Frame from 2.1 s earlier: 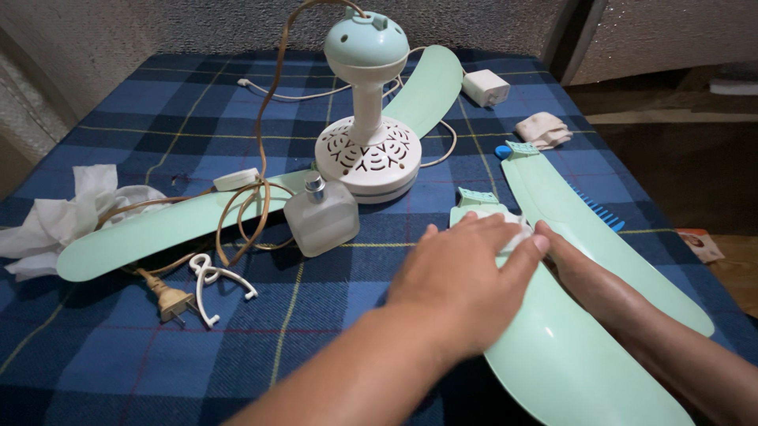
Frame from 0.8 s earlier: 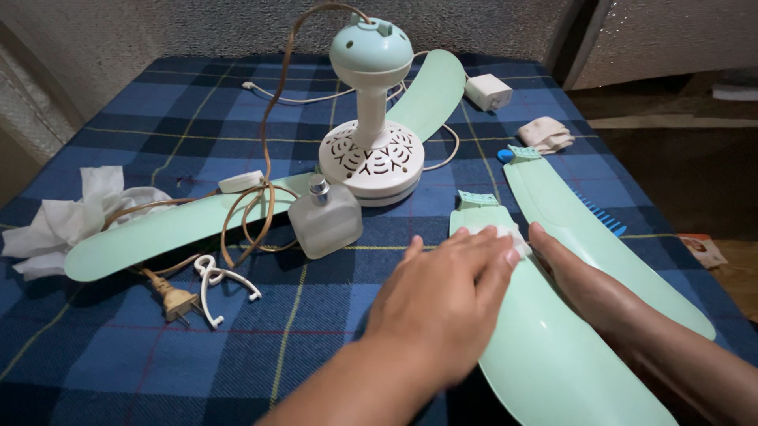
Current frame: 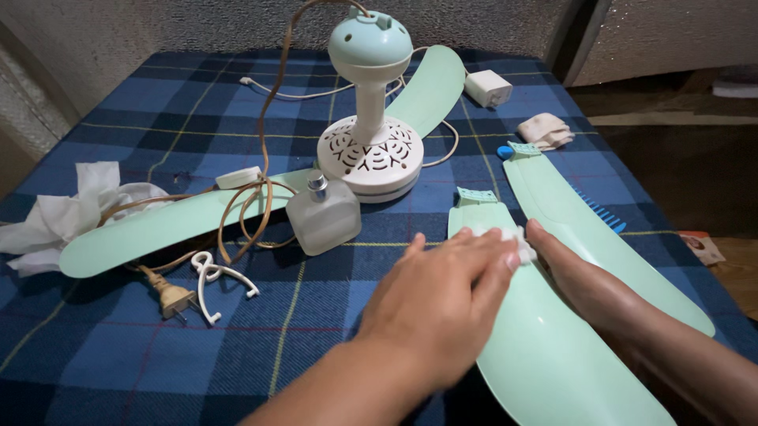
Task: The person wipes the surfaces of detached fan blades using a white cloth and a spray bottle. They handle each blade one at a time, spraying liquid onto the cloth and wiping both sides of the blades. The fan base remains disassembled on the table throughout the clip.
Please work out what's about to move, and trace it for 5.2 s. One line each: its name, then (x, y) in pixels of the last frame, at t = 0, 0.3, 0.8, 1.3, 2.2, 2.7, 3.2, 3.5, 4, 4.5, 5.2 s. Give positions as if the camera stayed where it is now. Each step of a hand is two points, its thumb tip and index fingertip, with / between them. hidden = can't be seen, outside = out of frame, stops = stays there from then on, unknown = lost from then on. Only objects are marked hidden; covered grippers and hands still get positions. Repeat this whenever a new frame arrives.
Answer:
mint green fan blade: (545, 329) (547, 332) (546, 331) (543, 316) (530, 270) (511, 234) (524, 249) (510, 246) (492, 214) (512, 251) (481, 208)
white wiping cloth: (519, 244) (493, 218) (515, 241) (482, 220) (515, 240) (555, 274) (497, 238) (556, 308) (538, 250) (513, 227) (520, 267)
left hand: (513, 258)/(516, 248) (517, 237)/(510, 233) (507, 258)/(509, 245) (486, 232)/(483, 222) (538, 265)/(525, 229) (571, 319)/(562, 264) (528, 271)/(500, 228) (604, 393)/(564, 303) (564, 279)/(546, 246) (547, 258)/(520, 218) (569, 340)/(522, 258)
right hand: (532, 222)/(527, 245) (550, 208)/(511, 234) (541, 230)/(524, 250) (567, 272)/(546, 283) (548, 225)/(499, 240) (558, 238)/(510, 251) (544, 236)/(488, 246) (557, 254)/(497, 272) (561, 257)/(521, 249) (572, 280)/(529, 280) (531, 232)/(482, 262)

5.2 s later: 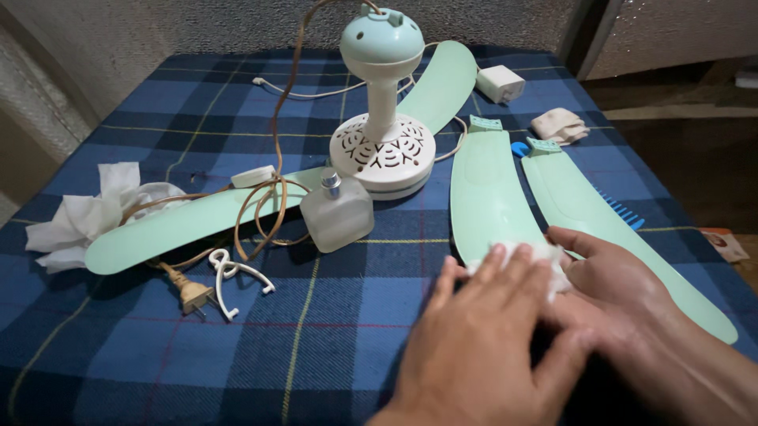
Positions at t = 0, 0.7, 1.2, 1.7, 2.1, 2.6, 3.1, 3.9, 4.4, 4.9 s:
mint green fan blade: (493, 204) (486, 182) (500, 205) (487, 199) (509, 210) (500, 207) (494, 190) (540, 145) (520, 164) (547, 177)
white wiping cloth: (533, 263) (520, 202) (494, 224) (517, 225) (507, 196) (487, 233) (511, 248) (539, 165) (447, 227) (501, 286)
left hand: (583, 337)/(535, 254) (539, 219)/(530, 200) (528, 251)/(498, 209) (543, 250)/(522, 220) (530, 216)/(507, 184) (518, 276)/(487, 222) (535, 275)/(512, 232) (543, 214)/(531, 171) (478, 224)/(475, 216) (504, 256)/(505, 259)
right hand: (544, 228)/(494, 258) (539, 225)/(503, 219) (547, 243)/(506, 254) (544, 234)/(508, 244) (535, 244)/(517, 243) (549, 242)/(510, 250) (544, 214)/(493, 234) (562, 151)/(518, 196) (556, 182)/(536, 205) (613, 178)/(536, 169)

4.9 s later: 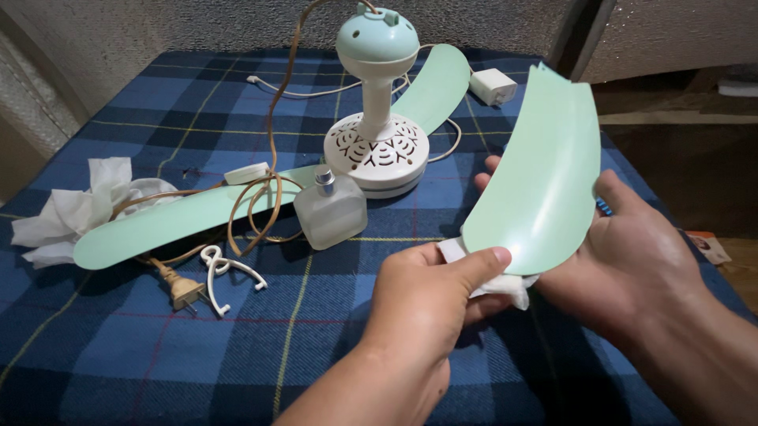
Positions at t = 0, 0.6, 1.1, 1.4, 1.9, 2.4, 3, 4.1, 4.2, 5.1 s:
mint green fan blade: (541, 175) (544, 201) (526, 210) (524, 210) (519, 222) (537, 255) (543, 264) (539, 256) (540, 254) (522, 245)
white wiping cloth: (495, 282) (456, 200) (522, 254) (513, 228) (538, 257) (508, 203) (512, 222) (489, 185) (492, 198) (500, 299)
left hand: (499, 252)/(499, 256) (456, 220)/(451, 215) (551, 332)/(527, 261) (549, 276)/(525, 225) (567, 326)/(544, 262) (529, 231)/(516, 198) (529, 256)/(519, 228) (506, 212)/(494, 180) (504, 233)/(494, 197) (509, 370)/(503, 308)
right hand: (606, 178)/(530, 168) (597, 186)/(531, 190) (569, 190)/(501, 193) (572, 214)/(518, 230) (553, 202)/(485, 224) (577, 230)/(539, 260) (571, 235)/(524, 259) (586, 238)/(539, 258) (569, 217)/(520, 247) (571, 224)/(496, 235)

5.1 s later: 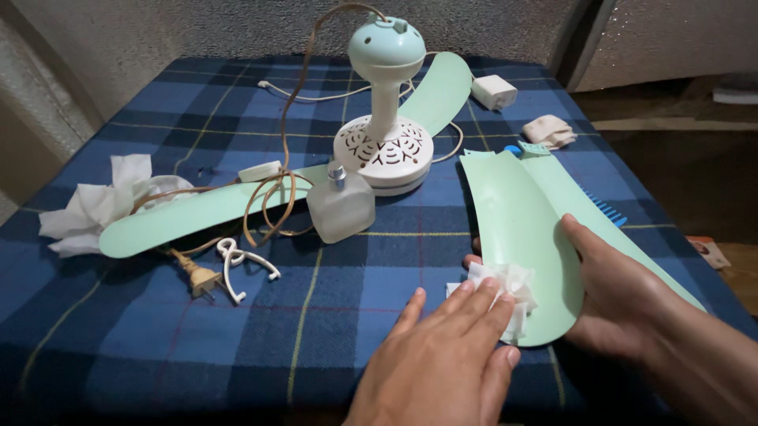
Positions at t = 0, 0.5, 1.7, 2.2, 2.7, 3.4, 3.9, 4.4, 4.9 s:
mint green fan blade: (521, 240) (525, 235) (523, 234) (558, 278) (557, 272) (565, 275) (563, 270) (568, 289) (570, 302)
white wiping cloth: (500, 291) (539, 287) (559, 243) (480, 165) (443, 168) (428, 179) (398, 201) (414, 214) (410, 208)
left hand: (509, 358)/(503, 300) (554, 354)/(545, 293) (585, 296)/(565, 251) (495, 196)/(485, 165) (434, 168)/(436, 171) (425, 191)/(433, 203) (385, 197)/(407, 202) (429, 218)/(433, 230) (419, 210)/(434, 229)
right hand: (569, 220)/(497, 231) (579, 230)/(529, 234) (586, 237)/(544, 262) (586, 237)/(564, 263) (594, 239)/(577, 278) (603, 239)/(618, 283) (605, 244)/(628, 283) (599, 255)/(636, 281) (595, 266)/(630, 287)

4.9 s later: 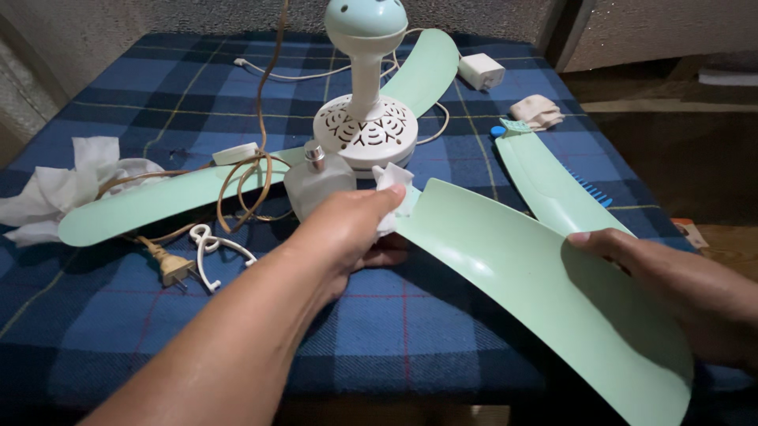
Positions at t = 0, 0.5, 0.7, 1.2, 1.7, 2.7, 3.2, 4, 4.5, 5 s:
mint green fan blade: (551, 282) (545, 285) (545, 289) (546, 291) (545, 293) (547, 286) (586, 239) (594, 200) (581, 226) (552, 250)
mint green fan blade: (566, 201) (566, 201) (566, 201) (566, 201) (566, 201) (566, 201) (566, 201) (566, 201) (566, 242) (538, 263)
white wiping cloth: (391, 189) (395, 192) (397, 186) (396, 191) (389, 187) (381, 192) stops
left hand: (399, 191)/(415, 211) (412, 203)/(416, 214) (408, 192)/(417, 214) (406, 211)/(412, 218) (401, 187)/(415, 213) (390, 189)/(405, 212) (380, 187)/(406, 217) stops
right hand: (575, 245)/(608, 266) (557, 252)/(563, 287) (552, 259)/(564, 279) (547, 258)/(553, 293) (546, 263)/(550, 295) (547, 262)/(546, 288) (598, 215)/(595, 218) (588, 214)/(584, 163) (547, 232)/(584, 169) (514, 233)/(559, 176)

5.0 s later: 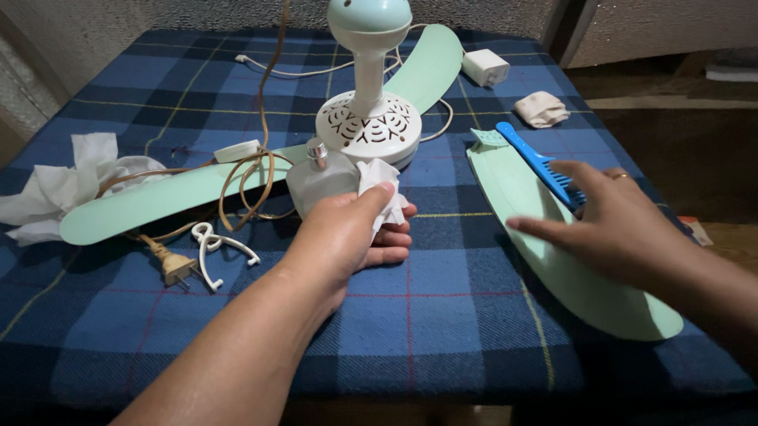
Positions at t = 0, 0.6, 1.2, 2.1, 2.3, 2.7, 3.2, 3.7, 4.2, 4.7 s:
mint green fan blade: (557, 246) (555, 240) (555, 240) (555, 240) (555, 240) (569, 232) (603, 223) (593, 194) stops
mint green fan blade: (545, 260) hidden hidden hidden hidden (552, 228) stops
white wiping cloth: (383, 192) (380, 188) (377, 183) (379, 188) (380, 188) (379, 189) (381, 187) (412, 201) (427, 236) (402, 235)
blue comb: (541, 166) (545, 146) (548, 94) (560, 112) stops
left hand: (386, 183)/(411, 216) (383, 181)/(407, 210) (380, 176)/(402, 207) (385, 173)/(404, 210) (386, 174)/(406, 212) (385, 175)/(405, 211) (385, 177)/(408, 208) (420, 222)/(425, 226) (409, 227)/(405, 231) (314, 211)/(280, 197)
right hand: (518, 229)/(565, 172) (573, 189)/(594, 173) (567, 133)/(593, 115) (518, 202)/(573, 170) (513, 242)/(571, 196) (532, 235)/(584, 213) (573, 227)/(618, 201) (470, 197)/(466, 189) (435, 215)/(427, 229) (414, 211)/(421, 210)

